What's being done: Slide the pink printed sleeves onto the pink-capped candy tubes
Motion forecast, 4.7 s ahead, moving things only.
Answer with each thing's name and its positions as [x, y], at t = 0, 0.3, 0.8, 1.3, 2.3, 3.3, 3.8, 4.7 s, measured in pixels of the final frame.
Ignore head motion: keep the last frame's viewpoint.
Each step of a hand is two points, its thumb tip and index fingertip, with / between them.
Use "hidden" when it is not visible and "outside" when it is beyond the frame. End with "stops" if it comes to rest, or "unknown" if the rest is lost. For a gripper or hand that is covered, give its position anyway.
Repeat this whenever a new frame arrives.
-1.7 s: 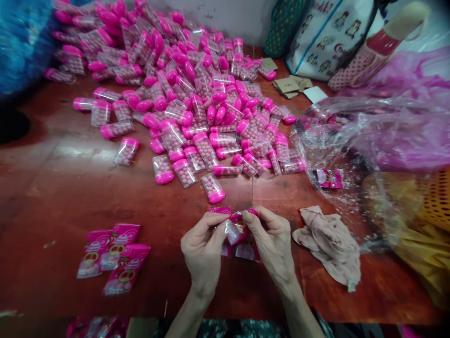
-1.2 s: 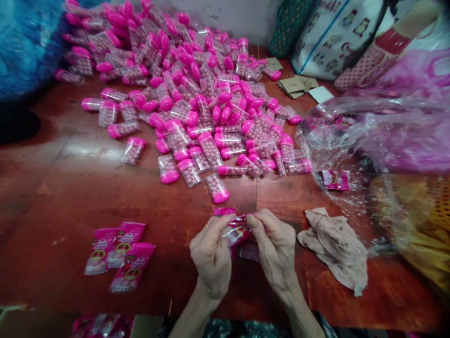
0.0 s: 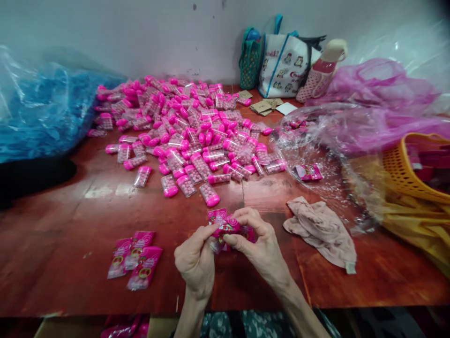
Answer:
pink printed sleeve: [225, 234] [227, 239] [225, 236] [223, 236] [230, 234] [225, 226] [221, 232] [216, 246]
left hand: [213, 234]/[218, 226] [219, 238]/[226, 229] [218, 234]/[223, 228] [214, 232]/[215, 226] [214, 249]/[224, 240] [210, 234]/[219, 234] [213, 238]/[214, 237] [214, 247]/[213, 236]
right hand: [225, 236]/[229, 230] [231, 238]/[230, 238] [229, 244]/[233, 241] [234, 232]/[233, 244] [242, 233]/[242, 243] [239, 224]/[239, 232] [236, 226]/[234, 239] [222, 247]/[231, 252]

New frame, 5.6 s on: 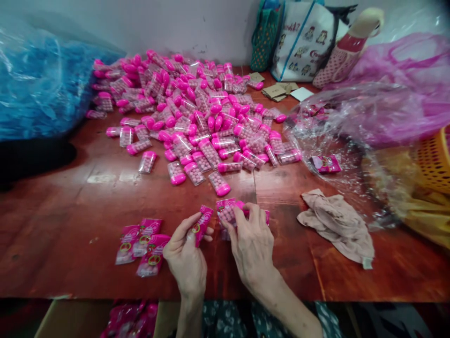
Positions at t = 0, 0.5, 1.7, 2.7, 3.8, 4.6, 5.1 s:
pink printed sleeve: [201, 224] [198, 220] [209, 208] [214, 203] [213, 199] stops
pink-capped candy tube: [229, 217] [218, 212] [224, 246] [230, 232] [225, 227] stops
left hand: [200, 225]/[199, 215] [196, 224]/[192, 212] [211, 214]/[200, 197] [216, 216]/[209, 198] [212, 209]/[219, 209] [208, 213]/[221, 213] [215, 213]/[223, 210]
right hand: [228, 219]/[231, 213] [221, 225]/[210, 210] [215, 244]/[214, 222] [226, 236]/[224, 215] [225, 228]/[218, 218] [228, 222]/[224, 216] [229, 223]/[225, 219]

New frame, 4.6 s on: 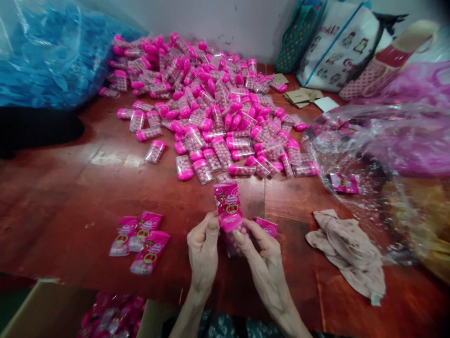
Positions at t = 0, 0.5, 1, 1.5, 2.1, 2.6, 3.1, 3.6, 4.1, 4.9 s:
pink printed sleeve: [228, 204] [226, 205] [228, 200] [223, 207] [232, 205] [259, 217] [265, 228] [266, 236] [258, 209] [270, 228]
pink-capped candy tube: [234, 236] [235, 235] [234, 232] [233, 233] [235, 235] [235, 239] [237, 247] [237, 252] [235, 236] [256, 255]
left hand: [217, 219]/[229, 220] [223, 220]/[231, 218] [202, 214]/[221, 209] [220, 220]/[227, 221] [234, 230]/[238, 227] [248, 241]/[242, 226] [249, 257]/[241, 229] [251, 258]/[248, 226] [245, 232]/[234, 214] [244, 239]/[247, 229]
right hand: [237, 233]/[231, 224] [237, 234]/[232, 228] [236, 232]/[232, 228] [237, 236]/[236, 225] [238, 235]/[233, 234] [248, 226]/[247, 224] [245, 236]/[244, 233] [246, 236]/[248, 233] [252, 224]/[245, 224] [253, 260]/[251, 229]

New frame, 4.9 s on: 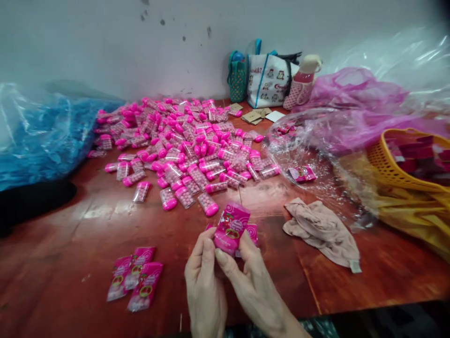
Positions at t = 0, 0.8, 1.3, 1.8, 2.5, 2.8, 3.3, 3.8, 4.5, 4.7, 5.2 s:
pink printed sleeve: [233, 226] [215, 222] [205, 224] [197, 225] [197, 226] [198, 230] [187, 232] [188, 233] [200, 229] [202, 225] [222, 223]
pink-capped candy tube: [224, 251] [233, 248] [222, 249] [215, 252] [213, 250] [215, 252] [205, 254] [205, 253] [210, 254] [211, 249] [219, 257]
left hand: [210, 239]/[216, 233] [225, 237]/[230, 228] [224, 236]/[235, 230] [202, 237]/[213, 228] [208, 239]/[215, 230] [215, 239]/[226, 237] [204, 238]/[214, 235] [202, 246]/[216, 241] [202, 247]/[212, 236] [205, 246]/[213, 233] [224, 252]/[227, 241]
right hand: [221, 255]/[220, 232] [234, 261]/[231, 238] [225, 265]/[218, 245] [218, 256]/[209, 259] [216, 256]/[207, 263] [218, 274]/[218, 246] [207, 262]/[199, 256] [209, 259]/[201, 264] [211, 262]/[204, 262] [211, 257]/[204, 251] [217, 236]/[212, 245]

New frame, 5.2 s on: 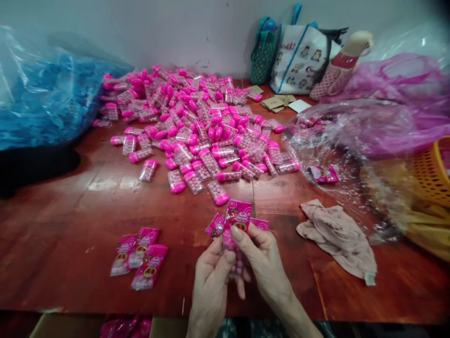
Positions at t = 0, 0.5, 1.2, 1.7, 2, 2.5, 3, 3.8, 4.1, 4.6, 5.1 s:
pink printed sleeve: [238, 217] [255, 217] [247, 212] [249, 211] [263, 219] [258, 210] [238, 209] [225, 215] [217, 211] [216, 217] [212, 224]
pink-capped candy tube: [233, 253] [238, 249] [234, 244] [233, 238] [242, 247] [235, 237] [234, 250] [227, 247] [229, 238] [233, 238] [231, 242]
left hand: [238, 249]/[240, 236] [248, 252]/[247, 243] [238, 244]/[239, 239] [240, 241]/[241, 237] [248, 251]/[247, 241] [242, 241]/[238, 228] [227, 240]/[229, 227] [225, 222]/[233, 221] [220, 217]/[232, 215] [224, 229]/[236, 222] [228, 231]/[240, 234]
right hand: [233, 231]/[224, 238] [243, 229]/[240, 232] [240, 230]/[234, 245] [238, 233]/[233, 236] [245, 220]/[242, 227] [239, 232]/[234, 229] unknown

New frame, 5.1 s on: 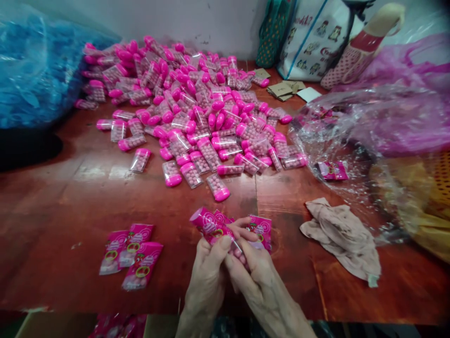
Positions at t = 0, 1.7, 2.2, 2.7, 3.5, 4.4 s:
pink printed sleeve: [210, 224] [212, 220] [218, 234] [208, 226] [210, 231] [229, 241]
pink-capped candy tube: [232, 246] [210, 262] hidden hidden [245, 253] [285, 222]
left hand: [229, 233]/[242, 238] [209, 209]/[210, 215] [221, 223]/[220, 230] [208, 214]/[208, 218] [208, 220]/[214, 214] [225, 235]/[231, 229]
right hand: [227, 256]/[217, 241] [215, 257]/[216, 276] unknown

